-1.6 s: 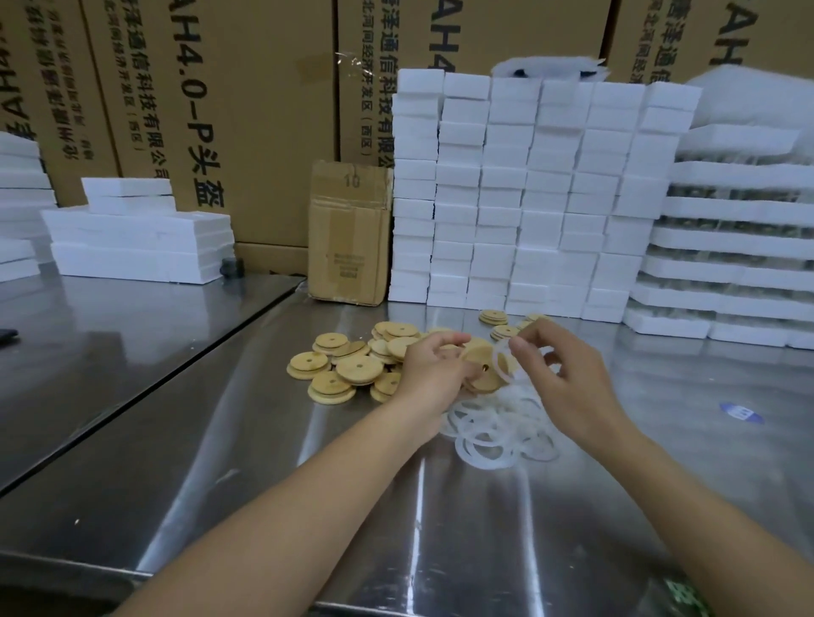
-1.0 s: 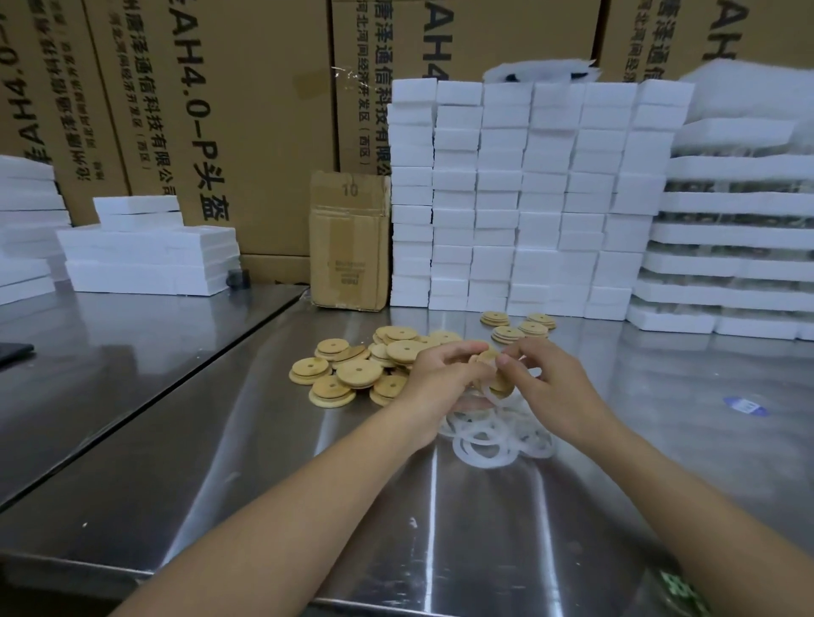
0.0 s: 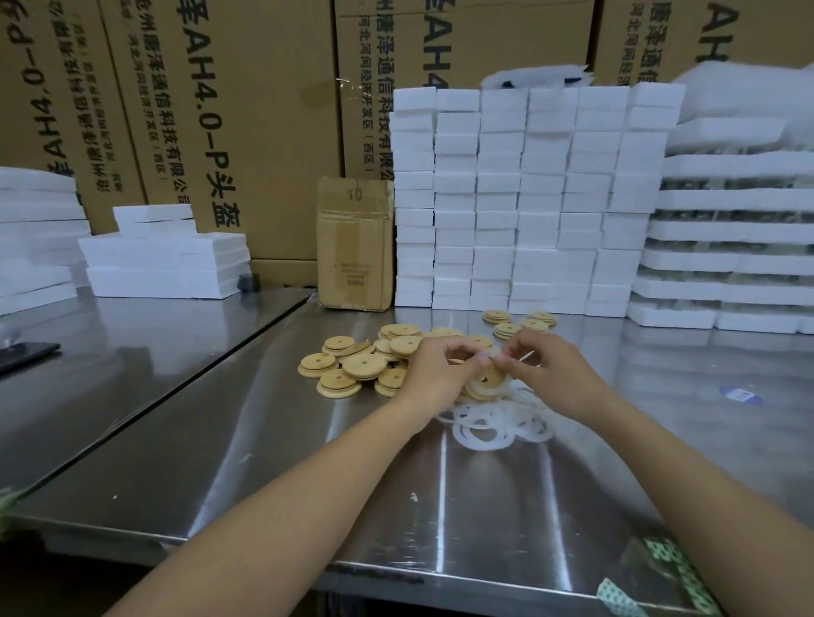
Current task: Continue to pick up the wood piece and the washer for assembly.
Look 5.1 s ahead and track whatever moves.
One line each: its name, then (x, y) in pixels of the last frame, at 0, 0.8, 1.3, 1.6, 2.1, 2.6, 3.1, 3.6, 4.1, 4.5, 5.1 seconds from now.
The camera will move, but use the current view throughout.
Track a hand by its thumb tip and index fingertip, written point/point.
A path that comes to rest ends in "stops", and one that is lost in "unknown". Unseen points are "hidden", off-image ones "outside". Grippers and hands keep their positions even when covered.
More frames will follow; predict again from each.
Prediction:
round wooden lid with hole: (485, 380) (483, 380) (483, 381) (480, 379) (478, 380) (471, 380) (468, 379) (465, 378) (477, 348) (474, 367) (474, 379)
translucent white ring washer: (485, 383) (483, 383) (483, 382) (480, 382) (478, 380) (471, 380) (468, 379) (465, 376) (477, 348) (474, 367) (476, 380)
left hand: (486, 358)/(488, 352) (482, 360)/(479, 354) (480, 360)/(476, 359) (478, 360)/(471, 363) (475, 363)/(464, 367) (463, 373)/(449, 373) (456, 380)/(443, 379) (459, 384)/(441, 370) (472, 351)/(466, 337) (481, 350)/(485, 354) (491, 352)/(498, 361)
right hand: (494, 357)/(505, 366) (500, 374)/(505, 381) (499, 380)/(506, 386) (498, 379)/(507, 387) (498, 378)/(506, 388) (490, 377)/(498, 383) (487, 377)/(494, 386) (481, 390)/(486, 397) (490, 357)/(501, 368) (484, 358)/(491, 359) (490, 358)/(494, 367)

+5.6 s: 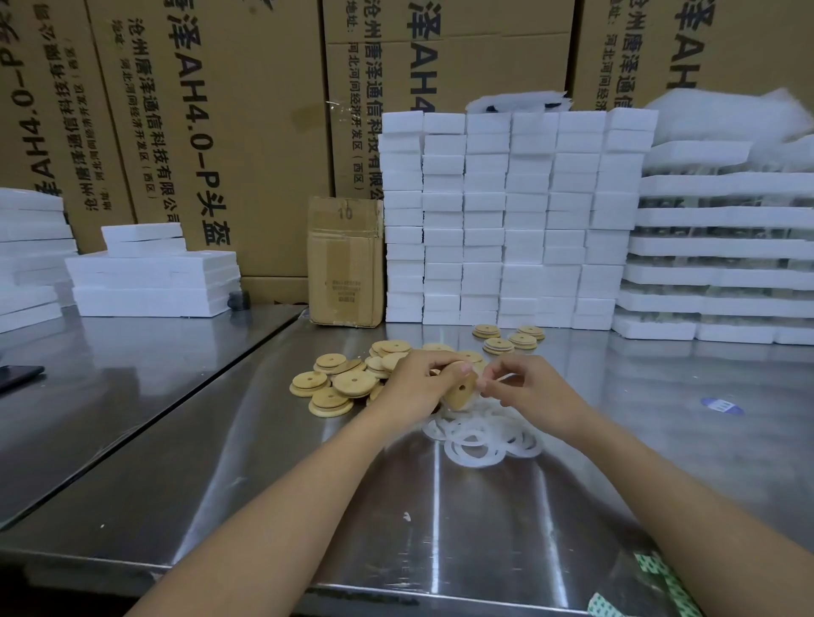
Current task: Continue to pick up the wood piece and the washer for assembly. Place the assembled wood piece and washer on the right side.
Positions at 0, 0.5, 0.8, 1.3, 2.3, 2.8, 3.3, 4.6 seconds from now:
round wooden lid with hole: (459, 387) (464, 385) (469, 402) (471, 388) (464, 366) (471, 370) (475, 385) (526, 353)
translucent white ring washer: (462, 388) (464, 387) (469, 406) (470, 389) (465, 366) (470, 370) (474, 386) (528, 354)
left hand: (466, 361)/(479, 369) (459, 354)/(475, 366) (473, 373)/(484, 382) (470, 362)/(481, 372) (457, 346)/(456, 339) (466, 368)/(455, 355) (464, 372)/(475, 357) (441, 383)/(438, 375)
right hand: (477, 380)/(485, 387) (485, 376)/(486, 381) (497, 407)/(501, 407) (497, 387)/(500, 394) (483, 375)/(481, 390) (487, 374)/(496, 368) (487, 369)/(487, 360) (528, 395)/(526, 399)

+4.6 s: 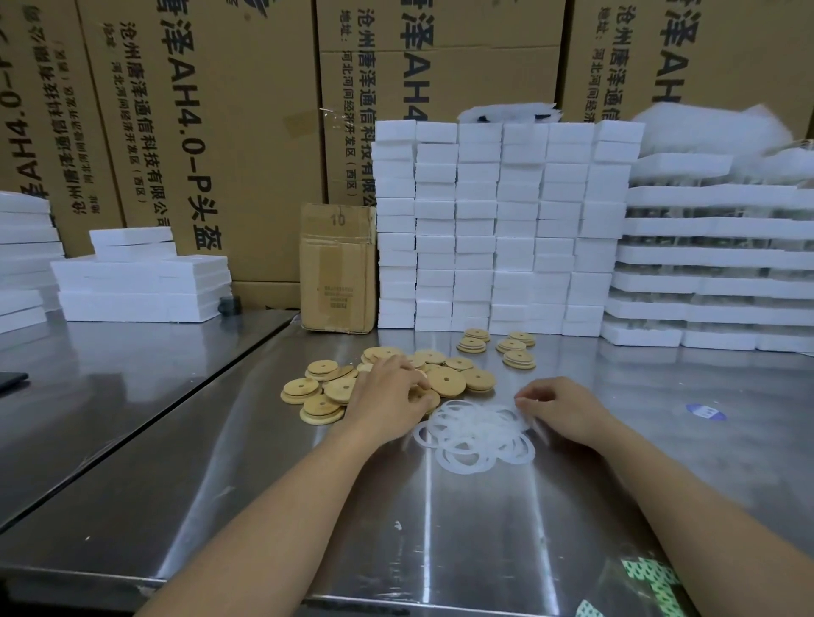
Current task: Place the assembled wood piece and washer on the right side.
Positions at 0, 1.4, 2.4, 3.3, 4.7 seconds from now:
round wooden lid with hole: hidden (407, 371) (460, 394) (468, 403) (464, 404)
translucent white ring washer: hidden (500, 402) (477, 392) (468, 406) (464, 406)
left hand: (433, 391)/(430, 382) (397, 360)/(398, 359) (455, 374)/(462, 372) (458, 385)/(453, 382) (448, 404)/(441, 405)
right hand: (519, 402)/(516, 406) (513, 388)/(511, 389) (488, 375)/(489, 377) (478, 385)/(482, 389) (478, 390)/(483, 400)

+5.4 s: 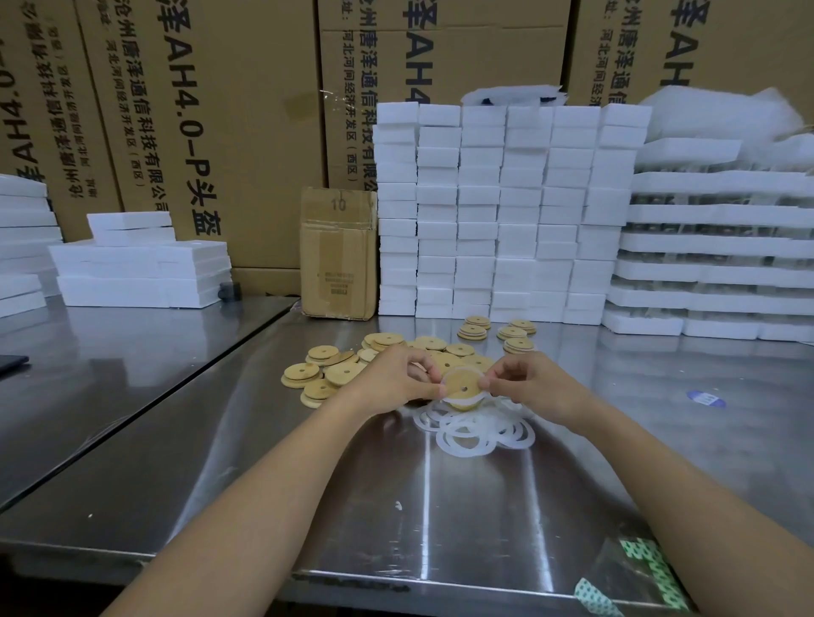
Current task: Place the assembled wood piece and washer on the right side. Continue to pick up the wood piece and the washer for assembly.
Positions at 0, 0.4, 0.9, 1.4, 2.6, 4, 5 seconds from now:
round wooden lid with hole: (463, 387) (465, 388) (470, 363) (463, 372) (452, 376) (516, 373) (526, 355)
translucent white ring washer: (463, 388) (465, 389) (470, 365) (464, 373) (451, 379) (516, 375) (527, 358)
left hand: (446, 394)/(436, 388) (448, 393)/(449, 384) (455, 369)/(451, 368) (464, 361)/(457, 359) (465, 355)/(469, 365) (449, 341)/(455, 334) (410, 374)/(406, 355)
right hand: (480, 381)/(486, 391) (483, 397)/(491, 402) (485, 368)/(495, 373) (478, 363)/(483, 365) (471, 373)/(480, 386) (531, 357)/(533, 365) (537, 382)/(532, 383)

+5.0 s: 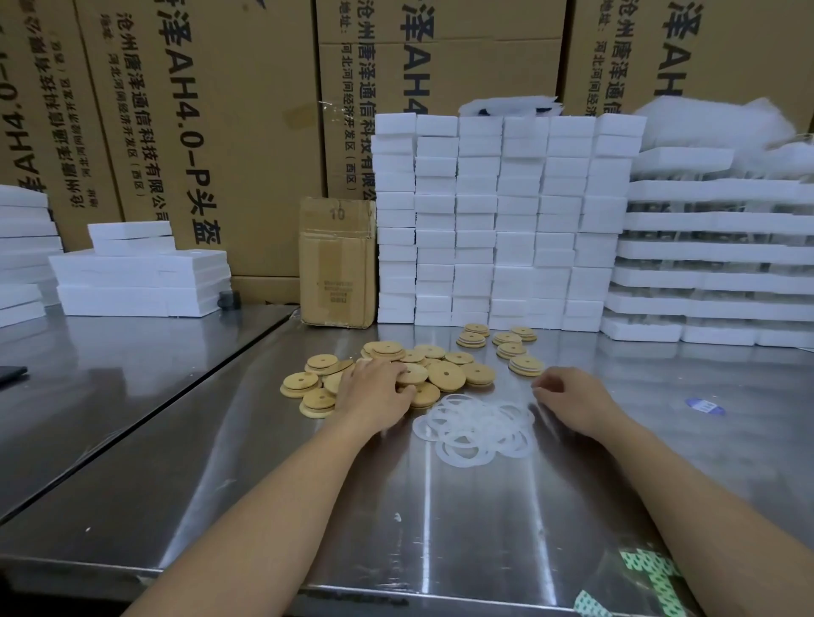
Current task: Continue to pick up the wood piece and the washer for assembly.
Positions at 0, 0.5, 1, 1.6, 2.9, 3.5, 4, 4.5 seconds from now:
round wooden lid with hole: (411, 374) (410, 374) (451, 378) (460, 399) (468, 396) (467, 395) (463, 388) (463, 399)
translucent white ring washer: hidden (505, 415) (511, 391) (472, 390) (469, 396) (468, 398) (464, 391) (463, 402)
left hand: (409, 383)/(405, 364) (410, 372)/(402, 371) (436, 348)/(436, 372) (452, 360)/(447, 393) (466, 386)/(470, 367) (460, 389)/(465, 370) (459, 391)/(469, 354) (470, 389)/(476, 372)
right hand: (536, 390)/(531, 391) (514, 406)/(514, 410) (506, 372)/(530, 375) (471, 371)/(472, 378) (479, 376)/(482, 383) (488, 393)/(489, 396) (481, 377)/(483, 380) (484, 397)/(485, 399)

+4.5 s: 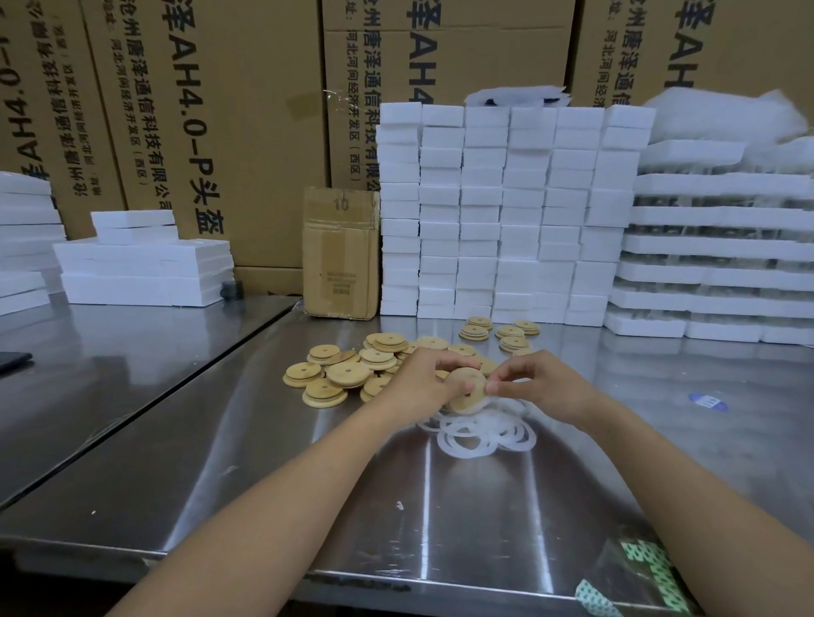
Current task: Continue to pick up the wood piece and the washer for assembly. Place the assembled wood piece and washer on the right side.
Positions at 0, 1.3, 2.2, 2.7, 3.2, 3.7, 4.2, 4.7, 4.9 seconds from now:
round wooden lid with hole: (466, 391) (459, 360) (553, 370) (559, 363) (562, 352) stops
translucent white ring washer: (466, 393) (460, 361) (553, 372) (559, 364) (562, 354) stops
round wooden lid with hole: (428, 386) (428, 386) (428, 386) (428, 386) (428, 386) (424, 374) (453, 390) (458, 388) (461, 390)
translucent white ring washer: hidden hidden hidden hidden hidden hidden (514, 412) (513, 366) (481, 370)
left hand: (473, 380)/(479, 364) (459, 344)/(461, 331) (437, 338)/(441, 334) (431, 342)/(440, 342) (436, 378)/(436, 375) (421, 357)/(421, 372) (449, 357)/(458, 368) (468, 389)/(465, 364) (466, 394)/(479, 370)
right hand: (487, 389)/(488, 390) (469, 382)/(476, 388) (557, 355)/(559, 351) (564, 389)/(555, 364) (532, 385)/(527, 383) (519, 396)/(518, 401) (512, 399)/(512, 402) (522, 358)/(522, 351) (485, 357)/(488, 343)

